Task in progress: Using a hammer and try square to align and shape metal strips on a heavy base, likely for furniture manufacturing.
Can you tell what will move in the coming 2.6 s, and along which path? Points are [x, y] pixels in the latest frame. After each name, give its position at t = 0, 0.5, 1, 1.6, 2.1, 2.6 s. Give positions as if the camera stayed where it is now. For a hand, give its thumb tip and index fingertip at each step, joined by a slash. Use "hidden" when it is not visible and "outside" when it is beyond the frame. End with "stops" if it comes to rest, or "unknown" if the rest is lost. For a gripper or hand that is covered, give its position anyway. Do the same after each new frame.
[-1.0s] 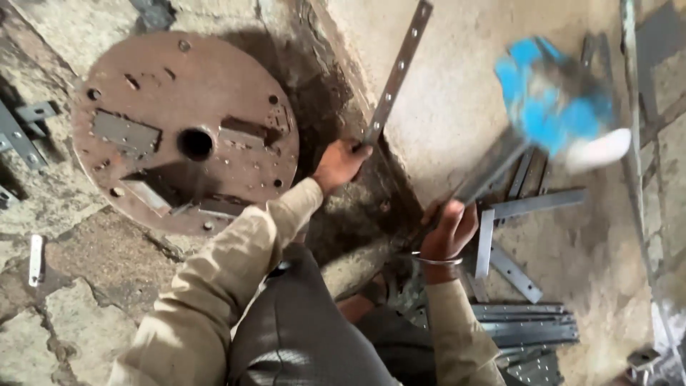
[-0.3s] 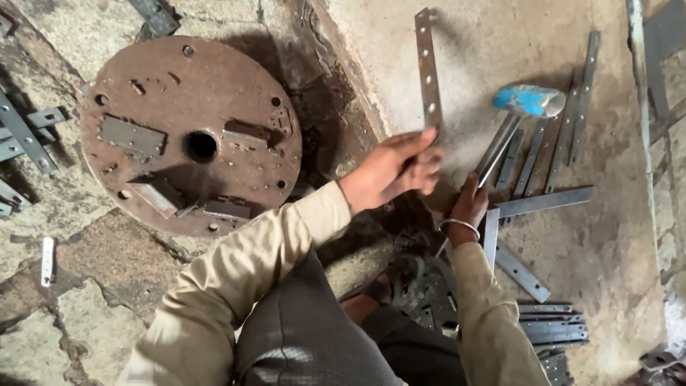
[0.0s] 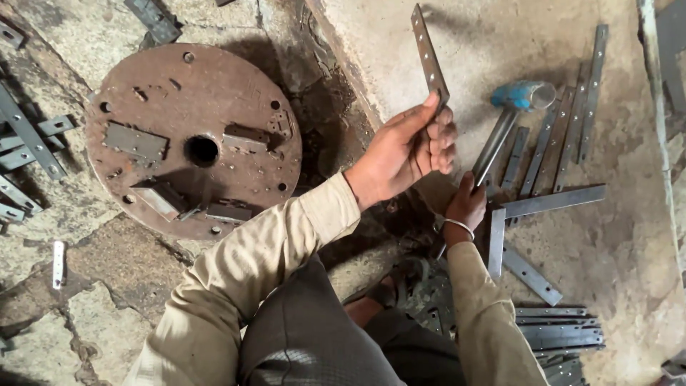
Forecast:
perforated metal strip: [430, 60] [429, 60] [417, 52] [424, 51] [422, 60] [404, 107]
blue-headed hammer with metal handle: [503, 124] [505, 127] [568, 106] [473, 136] [530, 135] [560, 106]
left hand: [430, 98]/[441, 126] [430, 91]/[443, 122] [391, 125]/[391, 136] [396, 117]/[393, 125] [390, 135]/[382, 145] [373, 176]/[367, 179]
right hand: [469, 173]/[470, 183] [472, 174]/[473, 183] [495, 195]/[474, 191] [446, 201]/[439, 207] [471, 202]/[458, 200] [483, 178]/[472, 182]

